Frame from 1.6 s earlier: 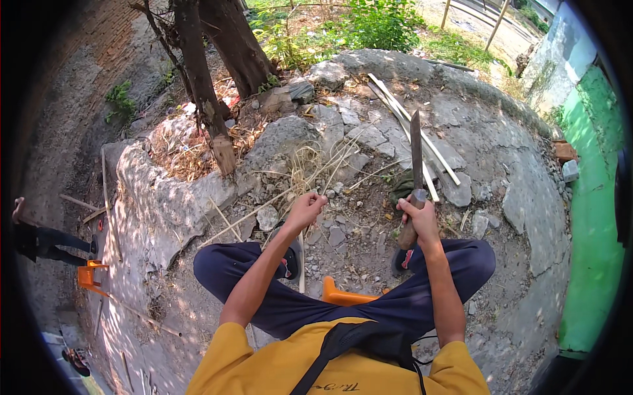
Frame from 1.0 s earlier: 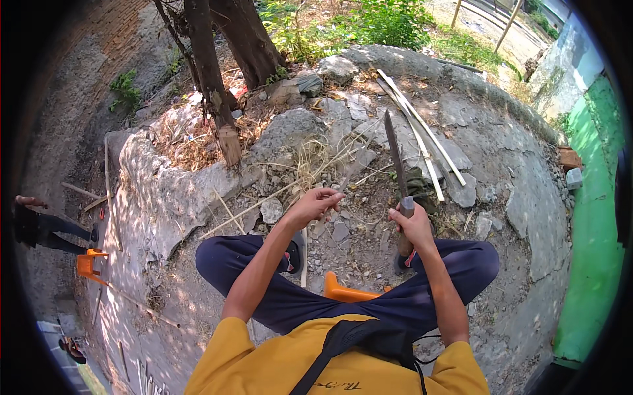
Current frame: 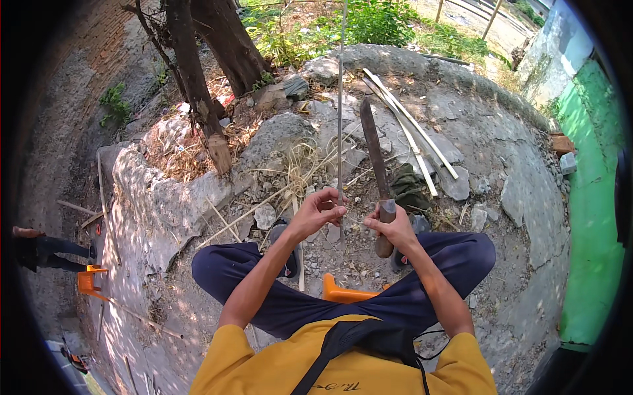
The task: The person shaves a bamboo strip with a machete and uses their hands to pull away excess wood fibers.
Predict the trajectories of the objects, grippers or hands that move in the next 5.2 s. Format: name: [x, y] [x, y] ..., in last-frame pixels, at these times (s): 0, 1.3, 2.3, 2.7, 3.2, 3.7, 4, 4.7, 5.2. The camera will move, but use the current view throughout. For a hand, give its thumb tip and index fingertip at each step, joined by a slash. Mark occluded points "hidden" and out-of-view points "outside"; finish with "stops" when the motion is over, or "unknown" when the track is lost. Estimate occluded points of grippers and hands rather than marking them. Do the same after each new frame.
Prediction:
machete with wooden handle: [381, 176] [409, 188] [435, 176] [430, 194] [435, 189] [394, 226] [352, 243] [327, 271] [324, 273]
long thin bamboo strip: [340, 111] [269, 296] [221, 221] [247, 216] [318, 238] [327, 260] [329, 272] [330, 281] [332, 282]
left hand: [345, 207]/[344, 199] [351, 302]/[346, 282] [209, 278]/[214, 283] [238, 273]/[245, 282] [313, 254]/[317, 262] [324, 262]/[330, 268] [326, 272]/[333, 277] [329, 285]/[331, 290] [332, 283]/[334, 291]
right hand: [365, 219]/[376, 212] [388, 206]/[395, 200] [421, 201]/[424, 203] [422, 218]/[425, 226] [427, 217]/[428, 226] [389, 233]/[398, 238] [376, 261]/[378, 252] [358, 280]/[352, 272] [354, 281]/[354, 276]

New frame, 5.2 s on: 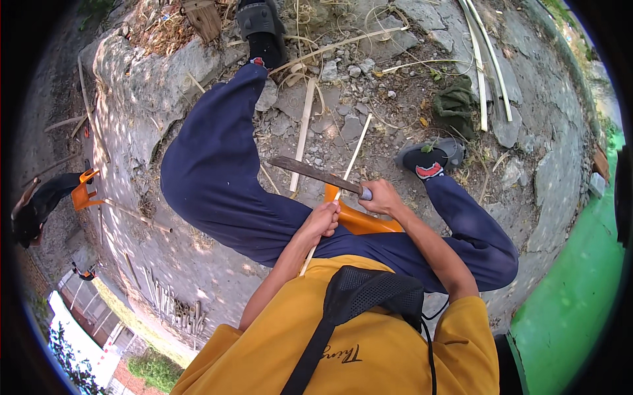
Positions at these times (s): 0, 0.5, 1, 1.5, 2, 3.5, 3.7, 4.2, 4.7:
machete with wooden handle: [329, 179] [328, 176] [326, 173] [327, 170] [328, 172] [343, 150] [342, 168] [343, 154] [340, 141]
long thin bamboo strip: [337, 197] [336, 189] [335, 187] [336, 184] [334, 183] [338, 187] stops
right hand: [362, 199]/[364, 192] [356, 200]/[360, 194] [355, 196]/[358, 190] [352, 195]/[357, 189] [355, 197]/[360, 191] [365, 181]/[370, 178] [367, 190]/[371, 185] [368, 185]/[373, 180] [360, 173]/[366, 171]

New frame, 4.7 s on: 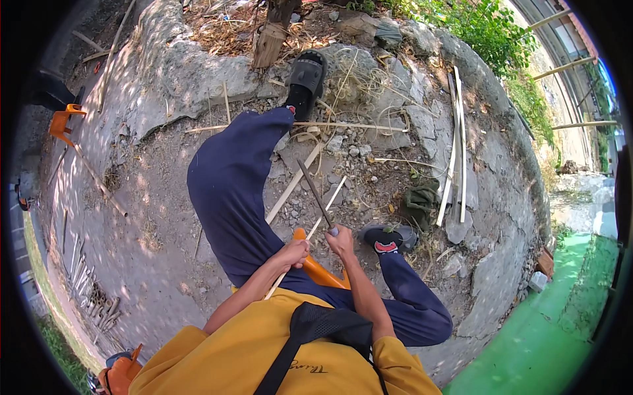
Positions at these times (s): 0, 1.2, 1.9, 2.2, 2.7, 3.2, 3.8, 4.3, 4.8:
machete with wooden handle: [318, 201] [312, 210] [319, 200] [315, 201] [317, 204] [319, 204] [318, 214] [312, 217] [304, 215]
left hand: [308, 243]/[308, 248] [304, 248]/[304, 254] [307, 242]/[305, 249] [308, 243]/[305, 251] [308, 244]/[306, 252] [309, 245]/[307, 252] [305, 249]/[304, 255] [301, 251]/[299, 258] [290, 249]/[289, 255]
right hand: [327, 233]/[331, 233] [323, 244]/[328, 242] [323, 234]/[329, 234] [328, 234]/[334, 233] [330, 232]/[335, 232] [330, 235]/[335, 235] [328, 246]/[333, 244] [326, 249]/[330, 248] [323, 241]/[326, 238]

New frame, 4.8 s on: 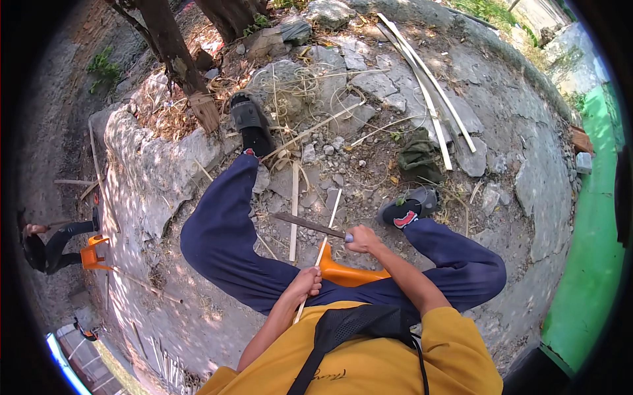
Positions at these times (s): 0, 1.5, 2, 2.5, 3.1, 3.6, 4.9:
machete with wooden handle: [319, 228] [318, 209] [321, 213] [324, 214] [318, 211] [320, 209] [316, 233]

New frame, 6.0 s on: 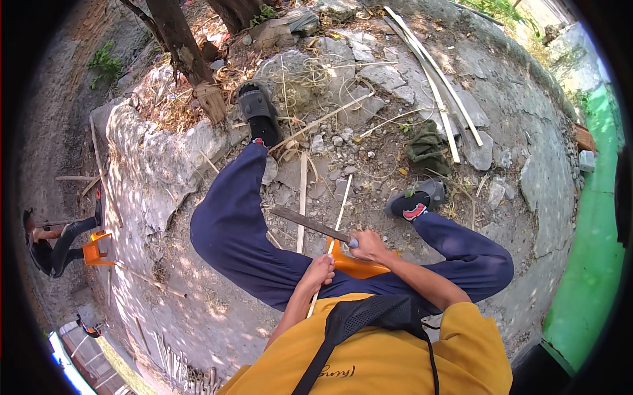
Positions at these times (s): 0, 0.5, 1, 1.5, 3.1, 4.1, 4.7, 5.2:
machete with wooden handle: [320, 227] [330, 200] [322, 220] [347, 187] [329, 208] [335, 205] [339, 205] [342, 208]
right hand: [354, 244]/[355, 239] [356, 219]/[357, 214] [356, 233]/[354, 228] [366, 212]/[367, 207] [358, 228]/[355, 221] [360, 224]/[360, 220] [362, 227]/[363, 220] [356, 224]/[366, 226]

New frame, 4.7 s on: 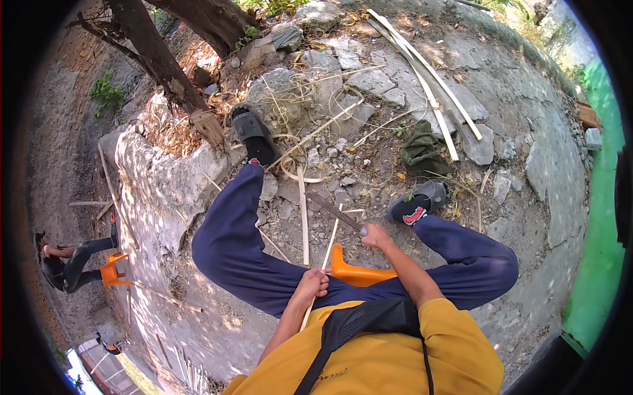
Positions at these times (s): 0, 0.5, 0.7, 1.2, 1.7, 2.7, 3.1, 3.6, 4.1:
machete with wooden handle: [340, 215] [341, 219] [341, 230] [340, 222] [350, 223] [351, 231] [354, 220] [357, 218] [359, 219]
right hand: [364, 235]/[365, 228] [355, 233]/[367, 233] [361, 236]/[371, 234] [358, 232]/[369, 237] [363, 230]/[375, 236] [369, 259]/[374, 239] [370, 242]/[379, 233] [377, 241]/[382, 235] [380, 241]/[384, 234]

